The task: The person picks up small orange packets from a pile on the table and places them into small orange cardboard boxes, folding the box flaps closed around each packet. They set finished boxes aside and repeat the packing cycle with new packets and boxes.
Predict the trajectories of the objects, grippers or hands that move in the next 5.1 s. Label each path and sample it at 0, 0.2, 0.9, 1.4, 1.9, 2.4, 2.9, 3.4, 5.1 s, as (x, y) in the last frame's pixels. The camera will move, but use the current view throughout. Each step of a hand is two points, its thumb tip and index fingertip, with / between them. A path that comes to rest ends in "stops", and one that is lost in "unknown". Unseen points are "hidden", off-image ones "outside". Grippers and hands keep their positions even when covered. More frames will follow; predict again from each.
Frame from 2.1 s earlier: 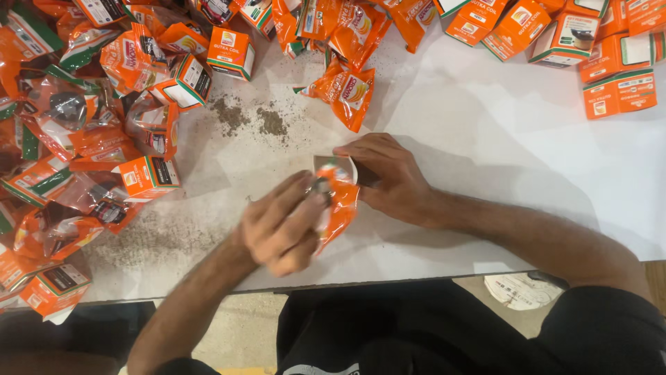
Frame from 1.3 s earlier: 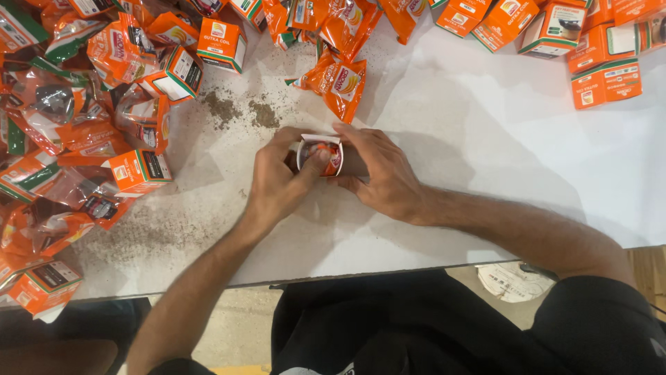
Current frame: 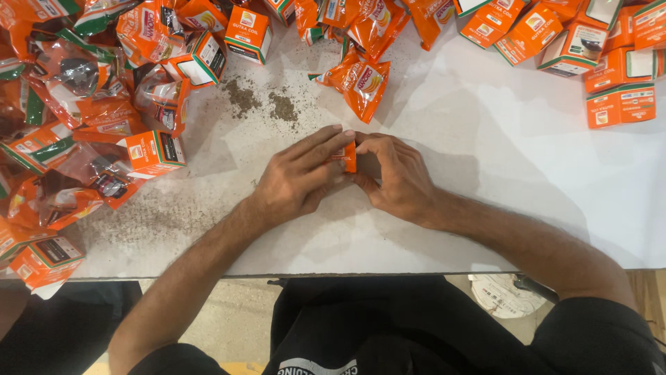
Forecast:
small orange cardboard box: (341, 156) (339, 157) (452, 61) stops
small orange cardboard box: hidden hidden (344, 133) (360, 166) (359, 161) (353, 157) (355, 157) (354, 164) hidden
small orange plastic packet: (358, 84) (358, 84) (358, 84) (368, 83) (361, 173) (354, 155) (353, 160) hidden hidden
left hand: (344, 184)/(338, 167) (329, 190)/(337, 163) (336, 159)/(304, 118) (351, 105)/(373, 79) (349, 191)/(361, 190) (346, 151)/(327, 119) (331, 168)/(357, 147) (348, 171)/(363, 153) (279, 19)/outside
right hand: (353, 176)/(364, 148) (352, 176)/(357, 144) (352, 218)/(371, 122) (368, 186)/(366, 139) (365, 181)/(368, 143) (366, 184)/(367, 140) (364, 181)/(359, 153) (367, 177)/(376, 154) unknown

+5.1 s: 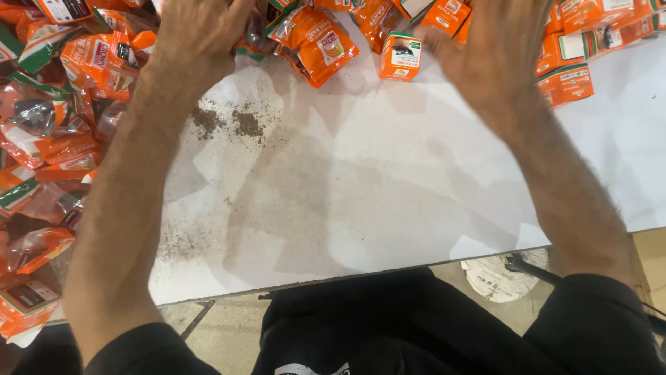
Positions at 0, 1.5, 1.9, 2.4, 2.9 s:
small orange cardboard box: hidden (338, 154) (330, 151) (329, 140) (319, 139)
small orange plastic packet: hidden (294, 70) (330, 177) (330, 140) (316, 142)
left hand: (227, 27)/(246, 1) (297, 95)/(279, 56) (325, 167)/(325, 156) (334, 151)/(325, 139) (318, 141)/(310, 132)

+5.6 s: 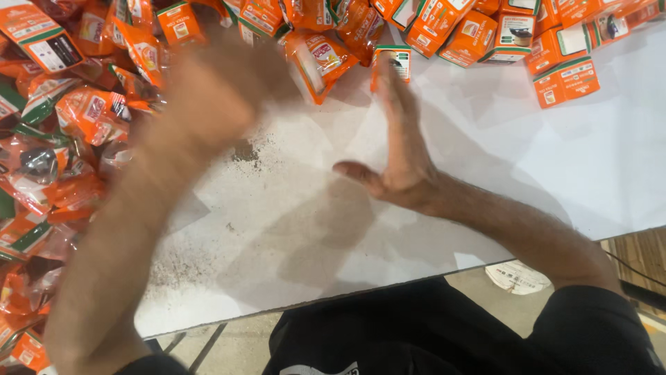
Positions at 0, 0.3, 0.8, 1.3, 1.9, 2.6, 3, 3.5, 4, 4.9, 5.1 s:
small orange cardboard box: hidden (322, 188) (330, 179) (316, 172) (309, 173) (319, 193) (319, 183) (367, 73) (396, 71) stops
small orange plastic packet: (321, 63) (321, 65) (311, 210) (317, 173) (311, 165) hidden hidden hidden hidden hidden hidden
small orange cardboard box: hidden hidden hidden (194, 76) (194, 76) (194, 76) (194, 76) (194, 76) (335, 170) (319, 160) (321, 177)
small orange plastic packet: hidden hidden (312, 81) (312, 81) (312, 81) (312, 81) (312, 81) (312, 81) (312, 81) (321, 188) (324, 188)
left hand: (290, 73)/(313, 48) (288, 88)/(325, 65) (313, 212)/(304, 194) (316, 184)/(313, 173) (309, 167)/(303, 158) (327, 200)/(320, 178) (321, 199)/(314, 186) (180, 114)/(165, 74) (317, 144)/(313, 125) (317, 202)/(298, 204) (335, 218)/(321, 196)
right hand: (341, 164)/(376, 96) (324, 203)/(316, 162) (332, 195)/(325, 160) (325, 198)/(321, 157) (332, 191)/(320, 163) (339, 192)/(341, 161) (333, 191)/(338, 158) (361, 114)/(387, 62) (326, 192)/(322, 146) (327, 196)/(317, 164) (333, 197)/(321, 165)

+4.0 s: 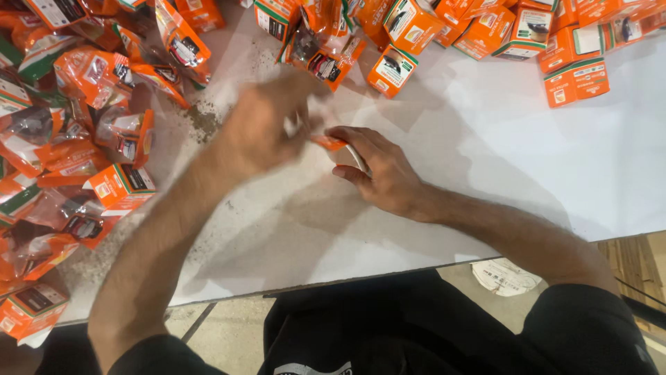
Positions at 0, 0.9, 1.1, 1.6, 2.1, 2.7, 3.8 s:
small orange cardboard box: (341, 152) (325, 142) (326, 159) (322, 158) (319, 153) (331, 169) (318, 153)
small orange plastic packet: (325, 58) (327, 167) (329, 169) (324, 158) (316, 156) hidden hidden
left hand: (329, 121)/(327, 101) (323, 181)/(305, 181) (339, 199)/(327, 176) (316, 161)/(285, 130) (300, 169)/(322, 148) (334, 186)/(331, 149) (319, 198)/(314, 173)
right hand: (331, 173)/(331, 126) (331, 178)/(324, 143) (338, 179)/(328, 145) (332, 188)/(329, 144) (337, 176)/(327, 145) (339, 174)/(350, 148) (323, 162)/(313, 121)

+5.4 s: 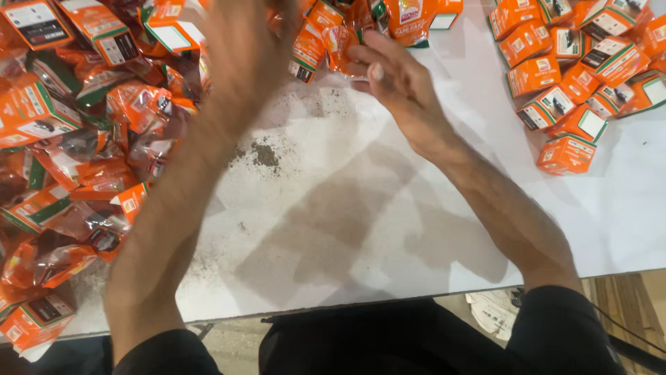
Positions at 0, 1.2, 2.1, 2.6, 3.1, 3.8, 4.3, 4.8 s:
small orange cardboard box: hidden (342, 194) (319, 170) (322, 169) (319, 172) (332, 142) (316, 149) (324, 171)
small orange plastic packet: hidden (334, 238) (317, 173) (322, 168) (319, 169) hidden hidden hidden
left hand: (309, 45)/(303, 10) (331, 240)/(334, 235) (316, 183)/(305, 155) (314, 170)/(320, 160) (313, 166)/(309, 158) (328, 138)/(332, 138) (303, 141)/(313, 129) (322, 183)/(326, 156)
right hand: (376, 75)/(367, 48) (341, 211)/(347, 177) (320, 202)/(327, 172) (321, 196)/(324, 152) (329, 196)/(330, 159) (338, 167)/(334, 139) (334, 167)/(319, 138) (333, 188)/(339, 171)

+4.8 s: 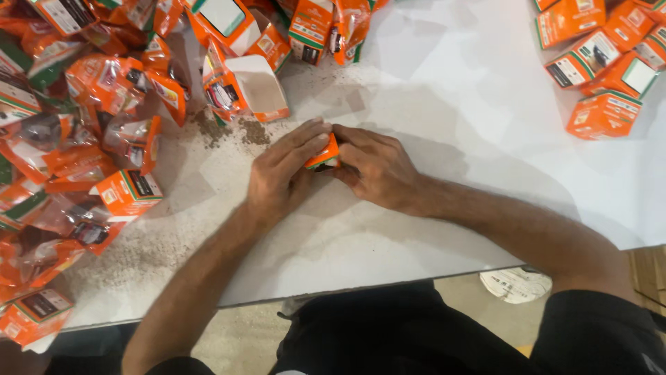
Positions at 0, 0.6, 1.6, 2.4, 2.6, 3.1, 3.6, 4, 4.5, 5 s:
small orange cardboard box: (259, 89) (259, 89) (341, 149) (329, 147) (327, 142) (325, 146) (329, 158) (329, 161) (329, 155) hidden
small orange plastic packet: (222, 89) (222, 89) (250, 121) (331, 150) (331, 147) (324, 148) hidden hidden hidden hidden
left hand: (322, 167)/(325, 135) (332, 186)/(318, 172) (244, 140)/(239, 112) (327, 146)/(302, 113) (326, 139)/(323, 130) (323, 150)/(325, 140) (323, 165)/(325, 152) (318, 163)/(319, 157) (332, 184)/(325, 170) (278, 100)/(269, 59)
right hand: (335, 171)/(341, 151) (337, 172)/(345, 139) (340, 177)/(340, 131) (342, 180)/(340, 134) (340, 176)/(346, 128) (338, 172)/(337, 153) (350, 170)/(353, 147) (349, 171)/(350, 149) (343, 174)/(347, 146) (347, 159)/(381, 91)

